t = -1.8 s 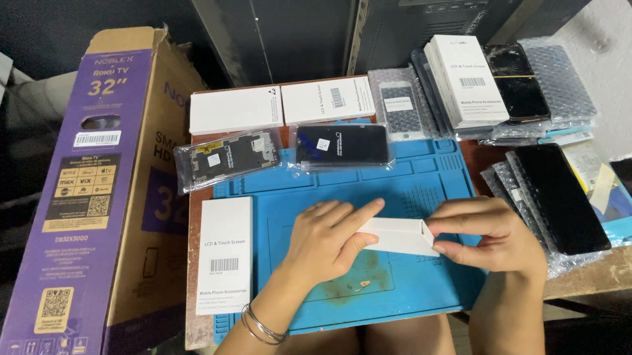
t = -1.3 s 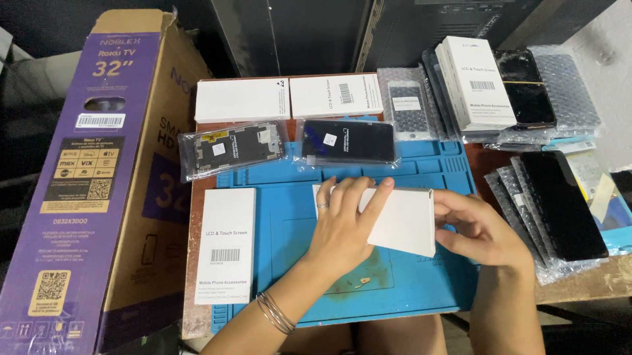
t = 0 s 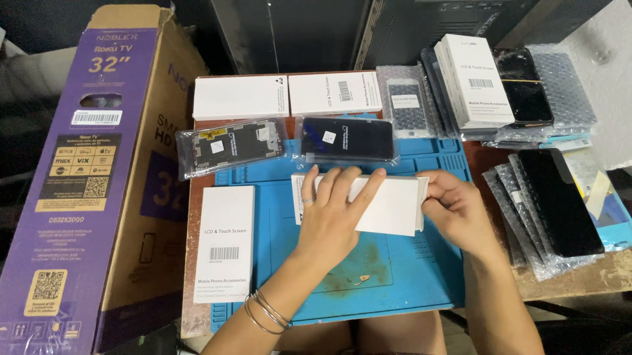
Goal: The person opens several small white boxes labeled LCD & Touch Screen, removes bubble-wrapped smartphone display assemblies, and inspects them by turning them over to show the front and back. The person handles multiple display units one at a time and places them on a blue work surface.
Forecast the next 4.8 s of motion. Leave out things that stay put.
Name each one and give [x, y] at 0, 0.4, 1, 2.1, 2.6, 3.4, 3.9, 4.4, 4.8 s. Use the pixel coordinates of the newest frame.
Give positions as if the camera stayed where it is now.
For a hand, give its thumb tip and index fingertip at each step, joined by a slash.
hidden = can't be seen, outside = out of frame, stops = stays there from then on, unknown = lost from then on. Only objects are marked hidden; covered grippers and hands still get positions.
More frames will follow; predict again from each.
white LCD screen box: [365, 204] [377, 212] [382, 210] [363, 197] [361, 196] [348, 199] [362, 217] [355, 232] [333, 243]
bubble wrap sleeve: hidden hidden hidden hidden [411, 182] [419, 171] [468, 153] [424, 167] [377, 177]
cracked phone display assembly: hidden hidden hidden hidden hidden [420, 171] [468, 153] [425, 167] [377, 177]
left hand: [341, 195]/[384, 170] [365, 213]/[388, 173] [377, 221]/[387, 175] [338, 196]/[375, 166] [344, 209]/[366, 164] [337, 216]/[349, 167] [369, 248]/[361, 205] [361, 217]/[358, 189] [334, 181]/[326, 150]
right hand: [424, 202]/[408, 183] [438, 203]/[421, 203] [424, 246]/[415, 219] [409, 193]/[410, 193] [417, 182]/[420, 186] [424, 171]/[455, 136] [501, 151]/[539, 132] [464, 154]/[491, 137] [458, 170]/[447, 161]

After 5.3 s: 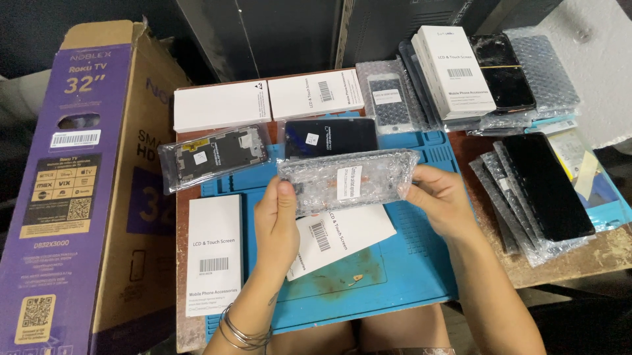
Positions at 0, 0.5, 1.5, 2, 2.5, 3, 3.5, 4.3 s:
bubble wrap sleeve: [348, 182] [353, 181] [331, 207] [342, 222] [339, 223] [348, 266] stops
cracked phone display assembly: [348, 182] [354, 181] [444, 123] [379, 151] [379, 157] [369, 162] [320, 201] [332, 197]
left hand: [279, 193]/[295, 180] [290, 181]/[290, 176] [283, 174]/[280, 160] [309, 181]/[309, 170] [302, 182]/[305, 184] [293, 181]/[296, 187] [315, 194]/[270, 155] [297, 200]/[282, 152]
right hand: [400, 187]/[393, 175] [409, 175]/[408, 186] [497, 147]/[484, 151] [422, 178]/[429, 169] [426, 181]/[429, 169] [413, 197]/[411, 171] [343, 270]/[337, 234] [350, 263]/[344, 233]

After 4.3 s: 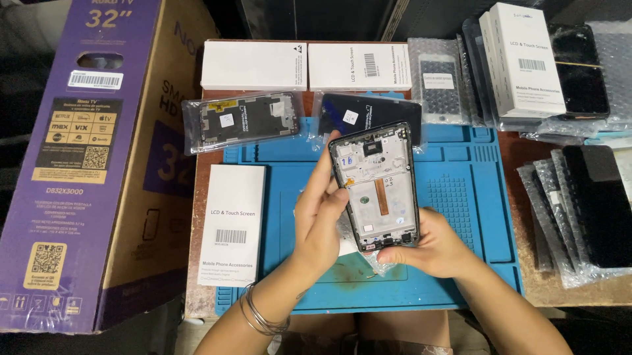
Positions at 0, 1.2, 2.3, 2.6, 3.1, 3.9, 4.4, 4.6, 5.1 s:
cracked phone display assembly: [375, 187] [377, 186] [390, 161] [392, 163] [394, 161] [366, 159] [381, 180] [391, 188] [367, 150]
left hand: [342, 186]/[332, 129] [342, 194]/[333, 139] [408, 257]/[338, 136] [411, 276]/[373, 152] [406, 249]/[370, 150] [342, 180]/[359, 148] [347, 188]/[368, 185] [361, 177]/[384, 197] [363, 185]/[378, 168]
right hand: [379, 259]/[377, 227] [385, 274]/[382, 233] [406, 250]/[401, 209] [403, 256]/[404, 223] [407, 250]/[406, 206] [391, 228]/[394, 221] [400, 238]/[427, 201] [411, 230]/[433, 205] [394, 242]/[435, 176]

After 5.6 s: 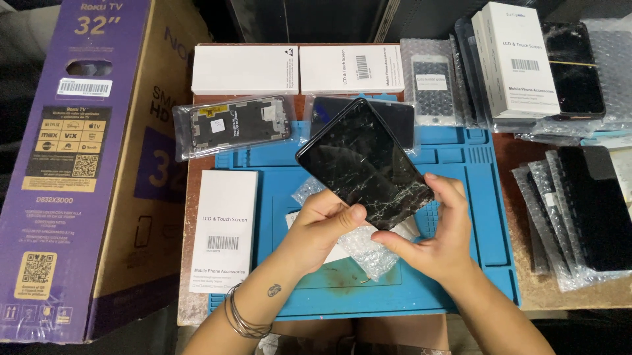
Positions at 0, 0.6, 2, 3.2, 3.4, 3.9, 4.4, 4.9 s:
cracked phone display assembly: [364, 164] [364, 165] [396, 219] [361, 212] [380, 219] [394, 222] [384, 229] [374, 211]
left hand: [360, 211]/[373, 198] [358, 212]/[371, 200] [383, 226]/[395, 188] [370, 235]/[377, 194] [387, 254]/[384, 190] [405, 266]/[379, 182] [392, 243]/[380, 173] [374, 198]/[358, 137]
right hand: [375, 232]/[430, 174] [374, 230]/[429, 176] [409, 288]/[442, 216] [374, 274]/[389, 226] [408, 250]/[422, 203] [423, 254]/[407, 189] [407, 233]/[392, 161] [371, 249]/[371, 170]

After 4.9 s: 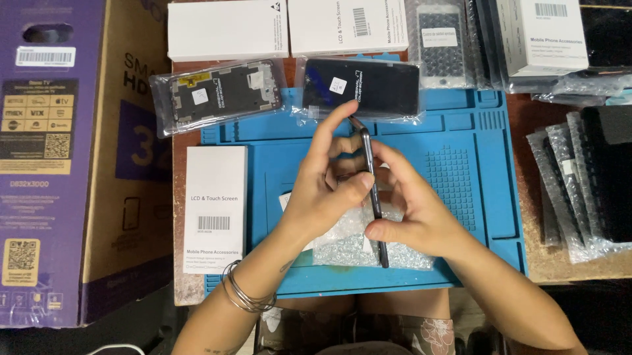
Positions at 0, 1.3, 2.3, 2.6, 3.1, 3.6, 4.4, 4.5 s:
bubble wrap sleeve: [367, 242] [367, 242] [367, 242] [367, 242] [367, 242] [440, 197] [395, 145] [391, 149]
cracked phone display assembly: [372, 190] [392, 179] [392, 177] [394, 172] [399, 181] [581, 117] [611, 137] [589, 149]
left hand: [372, 176]/[353, 106] [376, 176]/[372, 110] [375, 174]/[369, 108] [385, 186]/[380, 105] [393, 236]/[381, 120] [402, 227]/[416, 158] [361, 180]/[350, 129] [370, 187]/[357, 122]
right hand: [370, 231]/[369, 144] [382, 214]/[380, 140] [386, 206]/[381, 138] [389, 202]/[387, 140] [380, 237]/[415, 135] [516, 155]/[590, 71] [568, 180]/outside [536, 192]/[624, 85]

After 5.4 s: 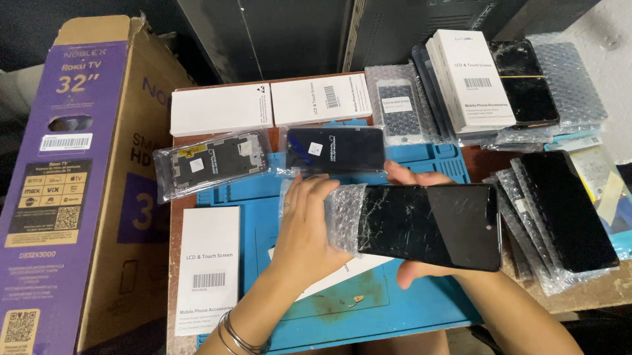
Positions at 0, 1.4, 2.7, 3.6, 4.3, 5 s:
bubble wrap sleeve: [331, 217] [338, 224] [336, 227] [359, 175] [339, 201] [326, 237]
cracked phone display assembly: [420, 225] [426, 223] [400, 224] [413, 249] [403, 259] [377, 256]
left hand: [359, 232]/[339, 179] [348, 257]/[345, 179] [352, 266]/[347, 188] [380, 254]/[355, 213] [367, 251]/[360, 247] [363, 275]/[368, 268]
right hand: [396, 284]/[414, 180] [406, 268]/[500, 217] [388, 276]/[457, 217] [373, 266]/[439, 312] [384, 284]/[427, 297] [357, 319]/[371, 255]

